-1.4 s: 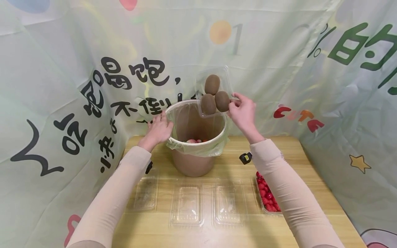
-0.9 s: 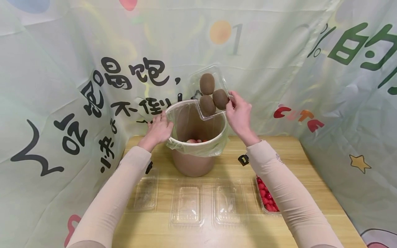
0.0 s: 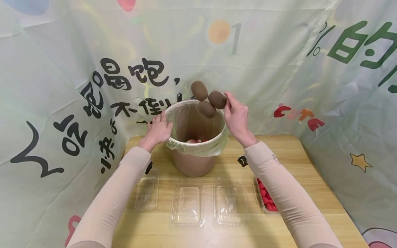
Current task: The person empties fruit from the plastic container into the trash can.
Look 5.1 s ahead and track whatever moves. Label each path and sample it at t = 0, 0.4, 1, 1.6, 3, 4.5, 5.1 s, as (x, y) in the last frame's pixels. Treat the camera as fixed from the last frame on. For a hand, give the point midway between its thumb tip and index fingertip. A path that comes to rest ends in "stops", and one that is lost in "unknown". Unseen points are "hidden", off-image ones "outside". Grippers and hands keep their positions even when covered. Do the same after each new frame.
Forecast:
small clear plastic container: (208, 93) (208, 93) (209, 93) (213, 93) (241, 104) (246, 120) (244, 131)
three brown kiwis: (208, 99) (192, 133) hidden hidden hidden hidden hidden
right hand: (229, 97) (232, 96) (234, 98) (237, 97) (262, 105) (265, 126) (260, 136)

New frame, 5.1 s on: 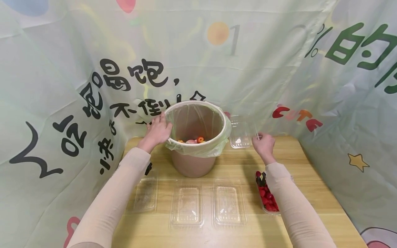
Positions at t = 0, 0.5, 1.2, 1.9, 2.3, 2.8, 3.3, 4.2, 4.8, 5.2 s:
small clear plastic container: (243, 132) (240, 143) (239, 151) (240, 155) stops
right hand: (259, 136) (259, 144) (259, 150) (260, 155) (261, 157) (264, 155) (274, 162) (285, 175) (285, 177) (288, 180)

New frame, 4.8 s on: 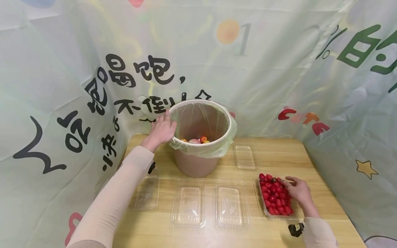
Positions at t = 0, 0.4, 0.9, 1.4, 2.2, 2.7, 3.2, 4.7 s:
large clear plastic container: (275, 196) (275, 196) (275, 197) (276, 198) (279, 192) (277, 183) (273, 165) (252, 129)
pile of small red fruit: (275, 195) (275, 195) (275, 195) (276, 196) (279, 190) (277, 180) (273, 162) (252, 127)
right hand: (290, 180) (293, 183) (291, 185) (290, 190) (297, 186) (296, 175) (291, 158) (272, 122)

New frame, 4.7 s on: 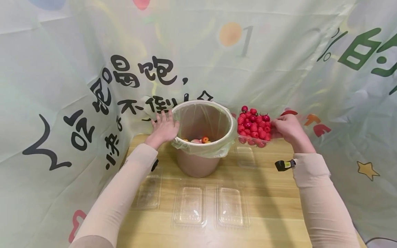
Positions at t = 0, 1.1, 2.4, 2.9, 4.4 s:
large clear plastic container: (254, 128) (229, 115) (213, 112) stops
pile of small red fruit: (254, 126) (229, 113) (213, 111) stops
right hand: (273, 123) (249, 109) (234, 104) (233, 99) (232, 95)

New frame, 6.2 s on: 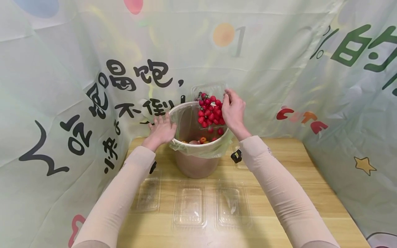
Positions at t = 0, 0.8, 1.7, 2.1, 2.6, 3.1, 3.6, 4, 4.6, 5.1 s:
large clear plastic container: (209, 107) (209, 105) (210, 103) (210, 103) (210, 103) (208, 101) (207, 99) (208, 99) (225, 97) (251, 104)
pile of small red fruit: (211, 111) (211, 111) (212, 111) (212, 111) (212, 110) (212, 114) (203, 141) stops
right hand: (228, 92) (228, 90) (229, 89) (229, 89) (229, 89) (227, 87) (226, 85) (227, 85) (245, 82) (270, 89)

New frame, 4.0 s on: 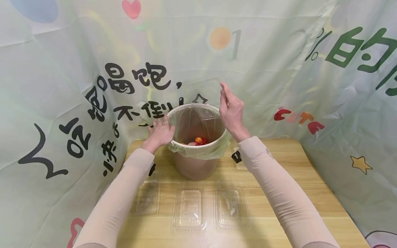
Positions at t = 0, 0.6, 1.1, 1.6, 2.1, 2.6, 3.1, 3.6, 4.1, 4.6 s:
large clear plastic container: (205, 101) (222, 99) (248, 105) (261, 120) (265, 135) (271, 150) (272, 165) (271, 178) (270, 187) (268, 194)
right hand: (224, 86) (241, 84) (266, 91) (282, 108) (285, 125) (292, 138) (292, 157) (290, 172) (288, 179) (288, 182)

